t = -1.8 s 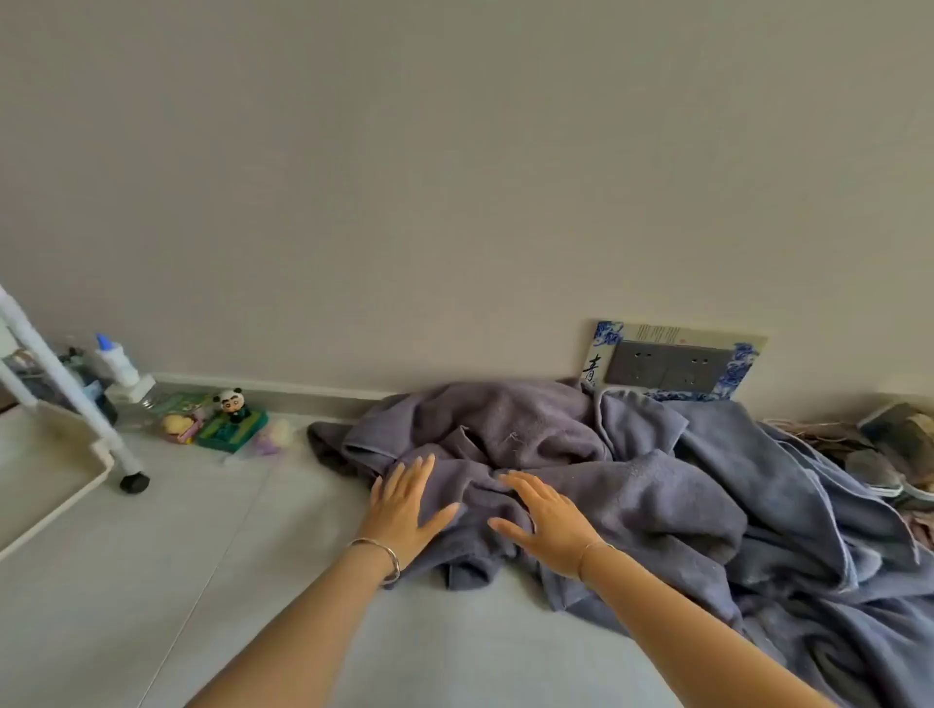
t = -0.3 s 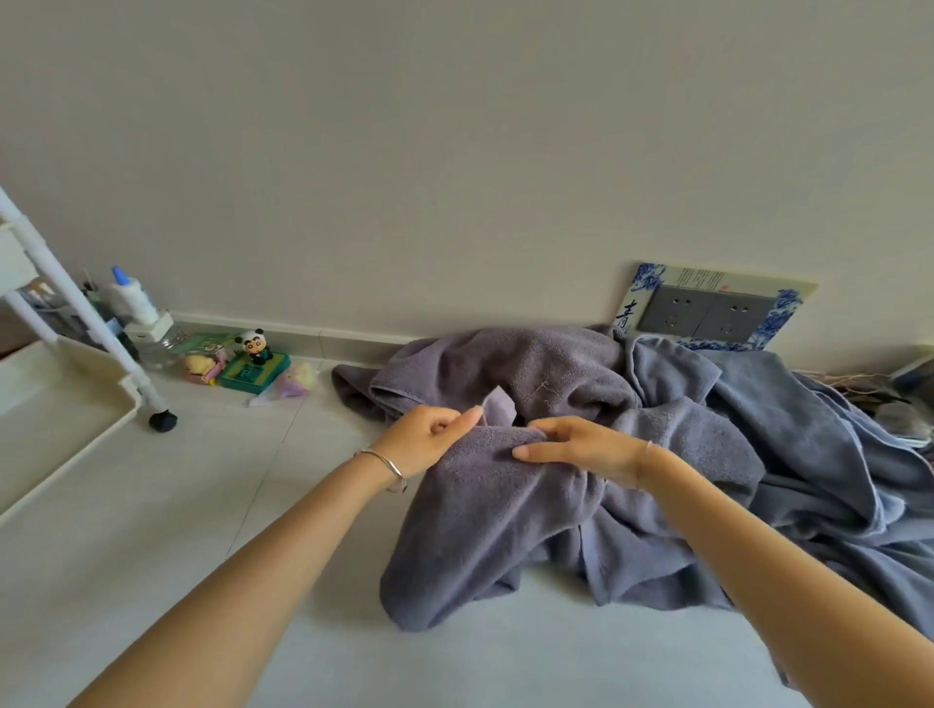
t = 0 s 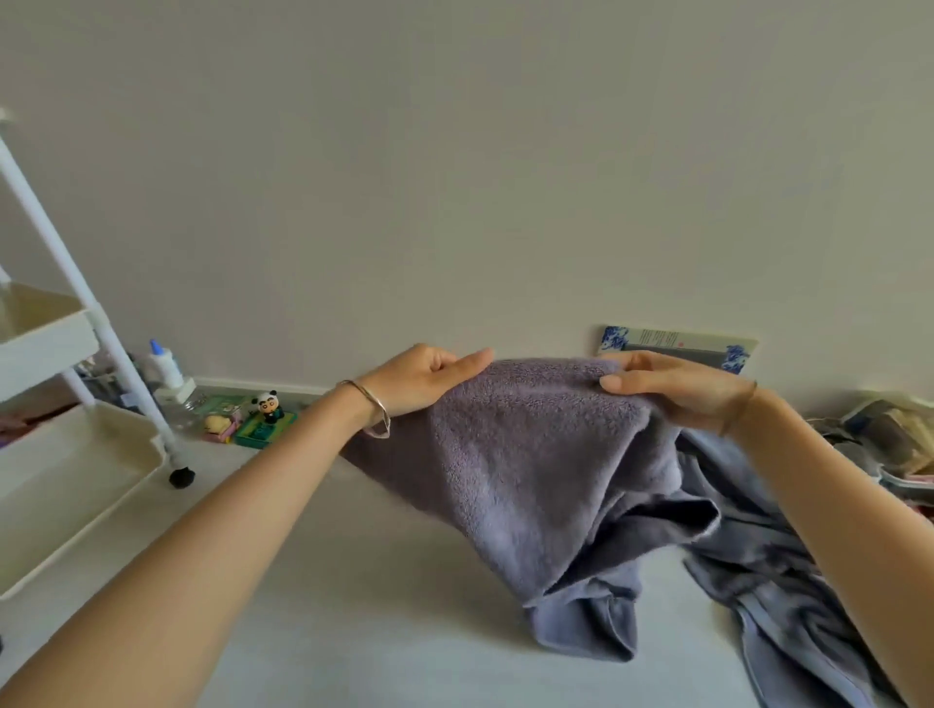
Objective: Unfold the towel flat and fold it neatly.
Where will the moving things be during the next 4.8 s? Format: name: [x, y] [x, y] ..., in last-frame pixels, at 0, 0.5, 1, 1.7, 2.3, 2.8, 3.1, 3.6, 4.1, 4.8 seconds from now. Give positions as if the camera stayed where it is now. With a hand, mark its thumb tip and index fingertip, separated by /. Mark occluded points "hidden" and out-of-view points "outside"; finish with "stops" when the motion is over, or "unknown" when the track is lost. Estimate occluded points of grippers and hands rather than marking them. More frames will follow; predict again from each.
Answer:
gray-purple towel: [547, 482] [500, 543] [388, 572] [392, 599] [356, 615] [380, 613] [396, 612] [431, 632] [579, 596] [605, 626]
left hand: [496, 351]/[463, 402] [457, 401]/[427, 433] [311, 465]/[303, 463] [271, 558]/[267, 563] [270, 523]/[262, 493] [549, 529]/[549, 497] [556, 535]/[540, 528] [604, 546]/[596, 521] [698, 447]/[689, 462] [816, 553]/[786, 514]
right hand: [597, 390]/[562, 394] [643, 308]/[582, 337] [428, 465]/[443, 472] [304, 545]/[312, 514] [328, 510]/[331, 479] [606, 512]/[618, 509] [605, 571]/[608, 560] [678, 525]/[668, 539] [846, 497]/[798, 492] [896, 605]/[933, 652]

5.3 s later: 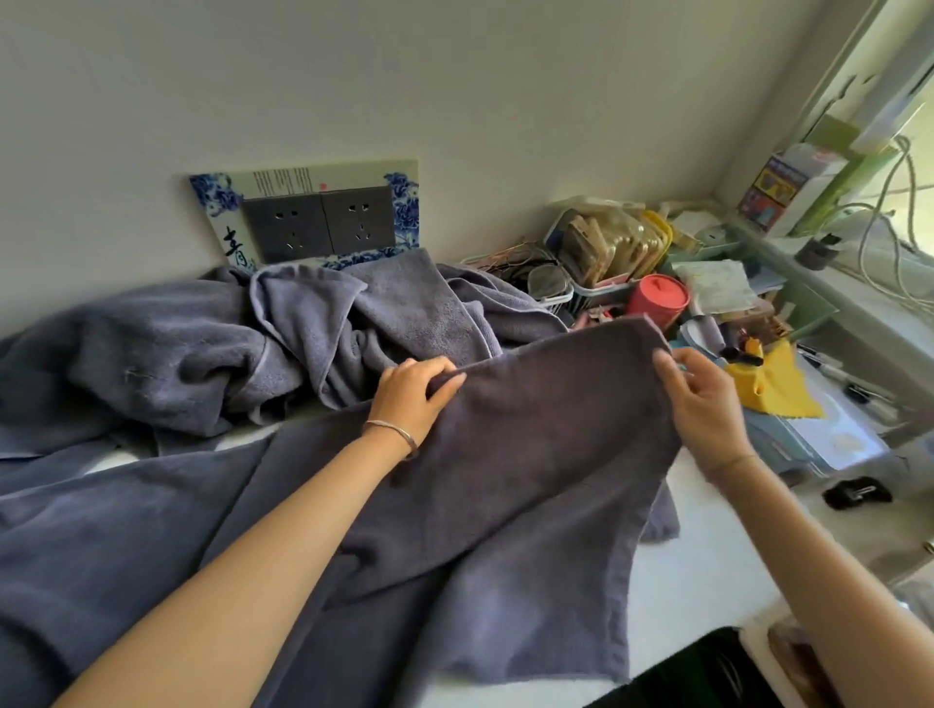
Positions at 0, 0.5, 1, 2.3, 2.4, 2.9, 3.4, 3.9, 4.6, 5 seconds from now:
gray-purple towel: [365, 533] [417, 516] [439, 521] outside outside outside outside outside outside outside
left hand: [459, 373]/[451, 378] [485, 344]/[488, 323] [535, 396]/[522, 365] outside/[27, 624] outside outside outside outside/[69, 695] outside outside
right hand: [654, 350]/[648, 372] [635, 354]/[635, 358] [664, 400]/[664, 423] outside outside outside outside/[172, 681] outside/[328, 648] [201, 625]/[249, 617] outside

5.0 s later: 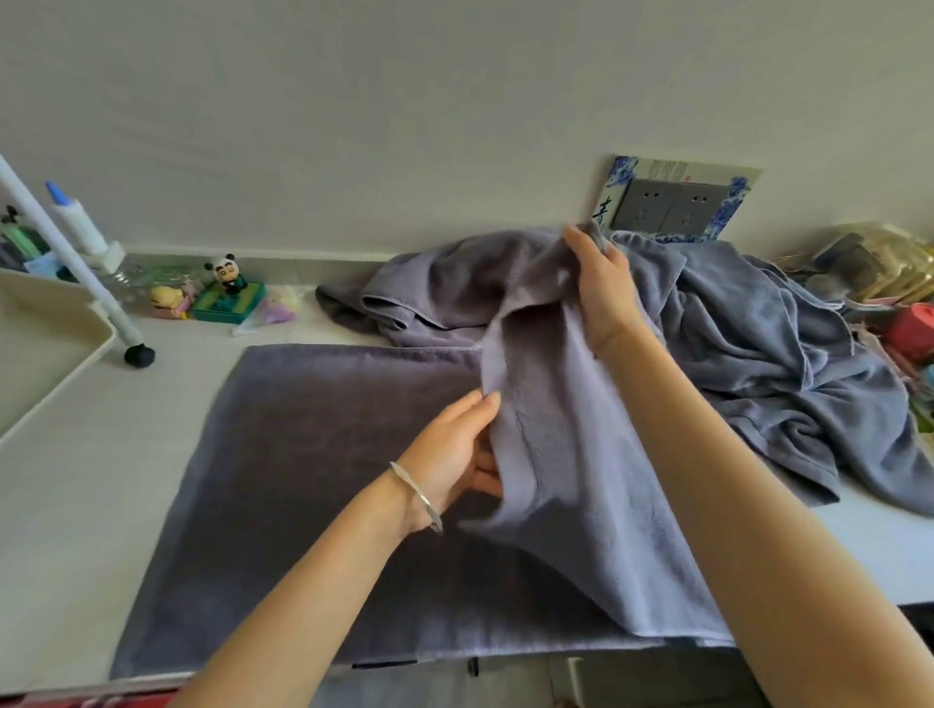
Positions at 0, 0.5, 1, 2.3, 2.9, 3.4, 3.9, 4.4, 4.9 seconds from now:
gray-purple towel: [438, 482] [441, 489] [439, 494] [343, 475] [370, 472] [385, 477] [403, 484] [405, 494] [403, 501]
left hand: [500, 396]/[525, 401] [332, 476]/[325, 497] [303, 493]/[299, 491] [195, 444]/[221, 445] [186, 516]/[171, 528] [193, 560]/[184, 550] [327, 540]/[334, 520] [375, 504]/[348, 507] [419, 410]/[401, 377]
right hand: [559, 228]/[557, 235] [437, 417]/[435, 411] [407, 380]/[414, 368] [324, 239]/[326, 234] [291, 323]/[295, 325] [286, 401]/[287, 385] [352, 476]/[358, 447] [549, 476]/[557, 444] [567, 386]/[596, 381]

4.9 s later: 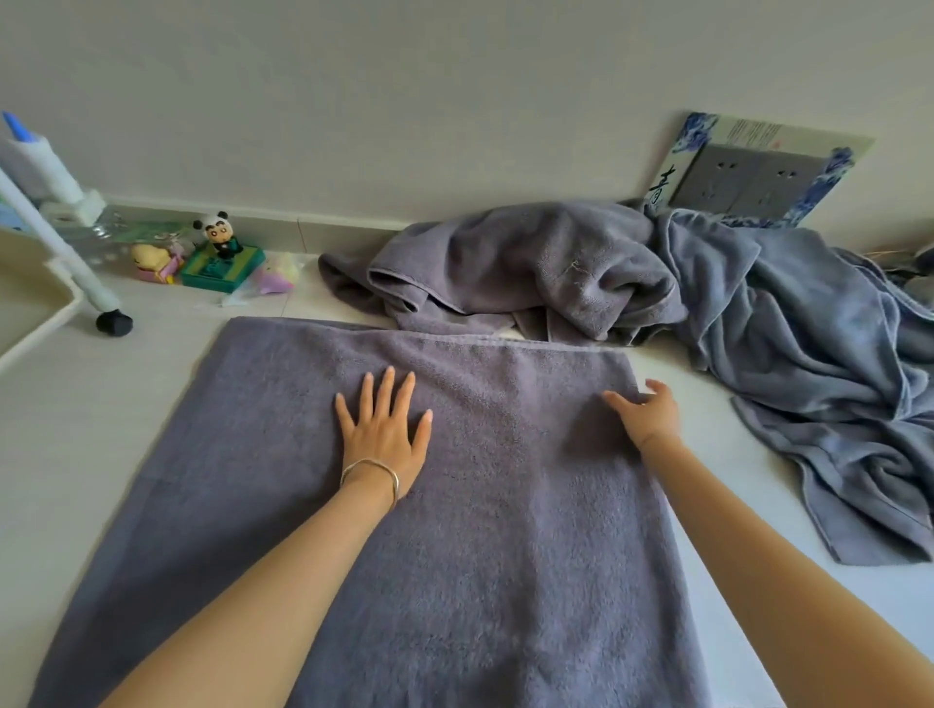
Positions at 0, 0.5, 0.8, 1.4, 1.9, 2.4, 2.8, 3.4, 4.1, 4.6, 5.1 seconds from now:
gray-purple towel: [401, 511] [414, 495] [418, 487] [408, 492] [401, 497] [407, 510] [405, 499] [396, 521] [303, 485] [388, 518] [403, 527]
left hand: [427, 408]/[409, 368] [434, 413]/[414, 368] [432, 375]/[418, 340] [486, 425]/[487, 385] [538, 545]/[528, 495] [523, 538]/[516, 492] [519, 566]/[501, 488] [353, 565]/[342, 511] [137, 533]/[182, 536] [313, 519]/[293, 475] [332, 452]/[323, 401]
right hand: [604, 391]/[637, 387] [620, 380]/[640, 385] [632, 371]/[640, 379] [583, 497]/[592, 452] [646, 555]/[651, 567] [532, 537]/[529, 490] [677, 584]/[707, 543] [673, 573]/[641, 554] [289, 527]/[309, 499] [391, 572]/[410, 555] [433, 476]/[431, 446]

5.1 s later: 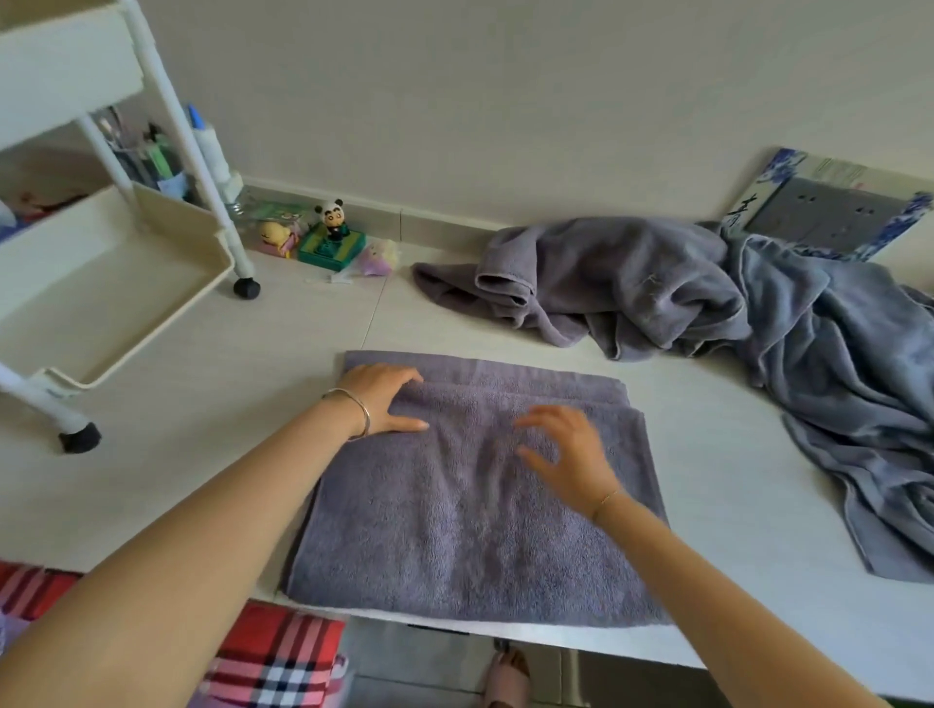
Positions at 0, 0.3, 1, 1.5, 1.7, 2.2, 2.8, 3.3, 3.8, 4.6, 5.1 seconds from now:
gray-purple towel: [482, 489] [488, 490] [497, 471] [495, 453] [497, 457] [499, 460] [495, 470] [493, 477] [497, 479] [491, 471] [507, 469]
left hand: [429, 418]/[420, 374] [381, 395]/[368, 375] [369, 397]/[365, 392] [371, 404]/[350, 425] [389, 471]/[372, 472] [344, 473]/[308, 463] [337, 501]/[320, 532] [315, 518]/[302, 522] [450, 514]/[441, 458] [513, 455]/[504, 413] [500, 450]/[491, 410]
right hand: [515, 448]/[513, 423] [594, 422]/[608, 409] [610, 397]/[624, 408] [616, 390]/[619, 408] [624, 438]/[627, 463] [637, 492]/[640, 518] [643, 521]/[661, 565] [642, 539]/[669, 545] [503, 539]/[511, 484] [624, 465]/[638, 475] [633, 434]/[622, 418]

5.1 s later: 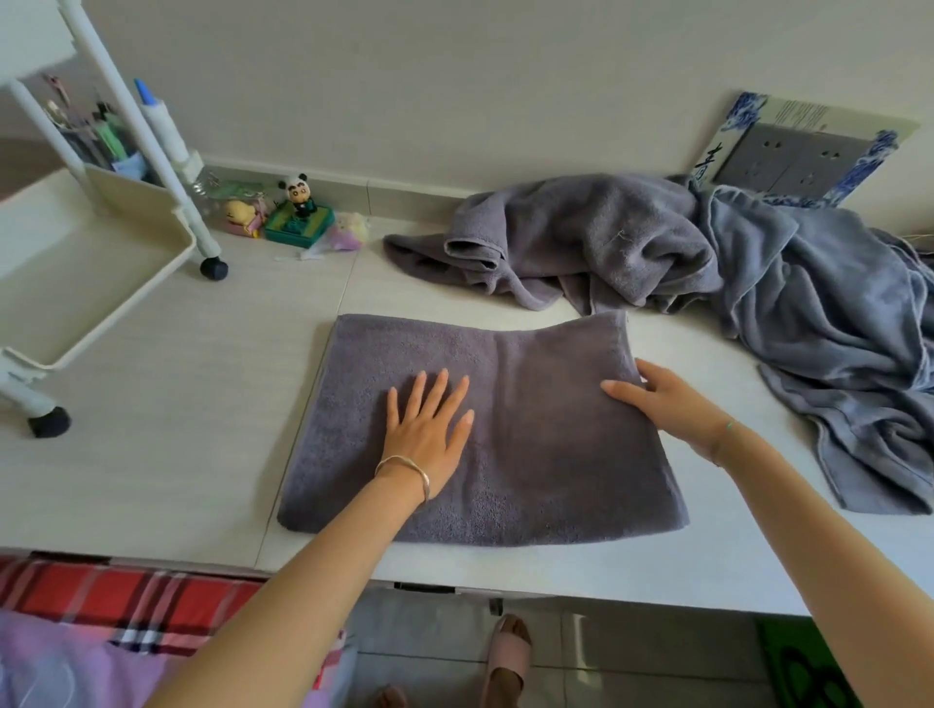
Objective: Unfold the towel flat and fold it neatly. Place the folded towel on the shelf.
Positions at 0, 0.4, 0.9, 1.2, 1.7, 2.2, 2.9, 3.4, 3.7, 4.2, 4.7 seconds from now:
gray-purple towel: [482, 428] [418, 421] [378, 426] [390, 427] [383, 424] [388, 427] [400, 113] outside outside hidden hidden
left hand: [473, 410]/[465, 373] [302, 398]/[341, 390] [325, 399]/[327, 406] [320, 424]/[314, 409] [357, 445]/[368, 407] [369, 419]/[349, 369] outside unknown
right hand: [602, 383]/[593, 370] [414, 319]/[429, 322] [360, 366]/[360, 359] [387, 430]/[403, 379] [376, 480]/[412, 417] [396, 424]/[423, 389] outside outside outside unknown

